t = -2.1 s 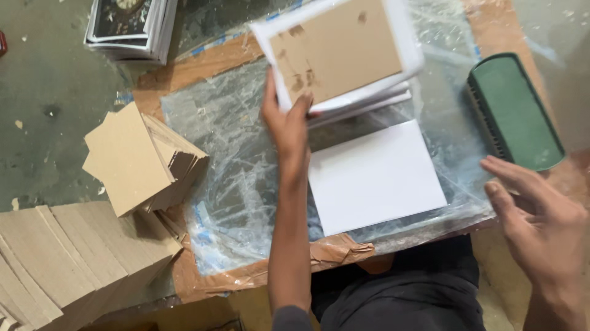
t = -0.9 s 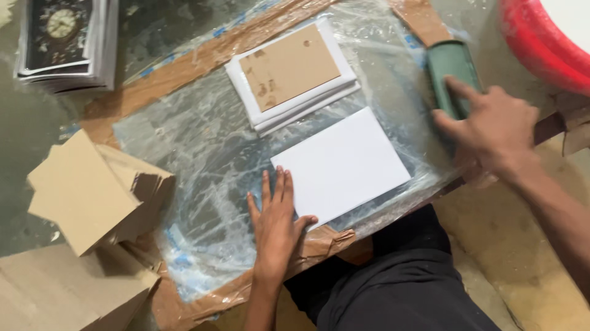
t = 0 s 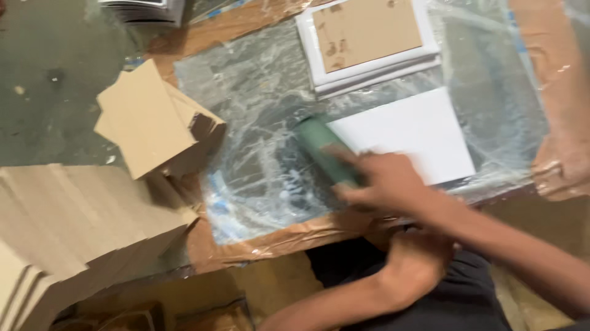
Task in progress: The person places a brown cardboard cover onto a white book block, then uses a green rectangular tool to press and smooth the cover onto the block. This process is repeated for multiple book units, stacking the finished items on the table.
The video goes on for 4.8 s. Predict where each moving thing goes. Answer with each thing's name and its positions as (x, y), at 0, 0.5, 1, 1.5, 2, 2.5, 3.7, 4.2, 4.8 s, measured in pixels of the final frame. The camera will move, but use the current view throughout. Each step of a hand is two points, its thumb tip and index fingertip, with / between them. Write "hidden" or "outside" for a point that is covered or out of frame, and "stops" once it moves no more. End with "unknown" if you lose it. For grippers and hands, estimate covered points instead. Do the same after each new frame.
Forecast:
green rectangular brush: (330, 154) (555, 79) stops
brown cardboard cover: (146, 118) (172, 97) (130, 79) (417, 135) (409, 129) (415, 138) stops
left hand: (454, 231)/(451, 195) (214, 111)/(187, 127) (159, 126)/(152, 127) (383, 187)/(397, 157) (380, 190)/(397, 155) (369, 136)/(347, 117) (366, 196)/(369, 182) (361, 197)/(365, 190) (372, 200)/(374, 189)

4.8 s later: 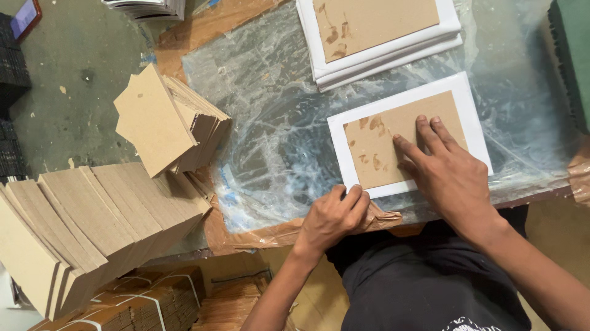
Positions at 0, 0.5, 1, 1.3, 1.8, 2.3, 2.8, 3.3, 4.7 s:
left hand: (358, 203)/(360, 193) (361, 201)/(361, 190) (353, 206)/(352, 200) (340, 205)/(344, 194) (341, 196)/(343, 192) (354, 194)/(351, 193) (362, 195)/(353, 182) (358, 176)/(354, 178) (351, 176)/(350, 174)
right hand: (404, 163)/(397, 137) (402, 163)/(395, 136) (398, 166)/(394, 139) (399, 167)/(393, 140) (402, 165)/(396, 140) (400, 161)/(397, 137) (404, 154)/(402, 130) (404, 151)/(400, 128) (403, 147)/(402, 126)

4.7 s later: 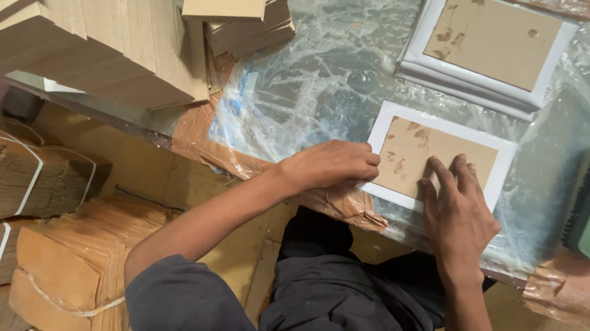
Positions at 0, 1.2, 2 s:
left hand: (359, 179)/(361, 176) (363, 192)/(347, 160) (462, 211)/(470, 187)
right hand: (423, 180)/(435, 160) (418, 184)/(429, 163) (553, 285)/(564, 270)

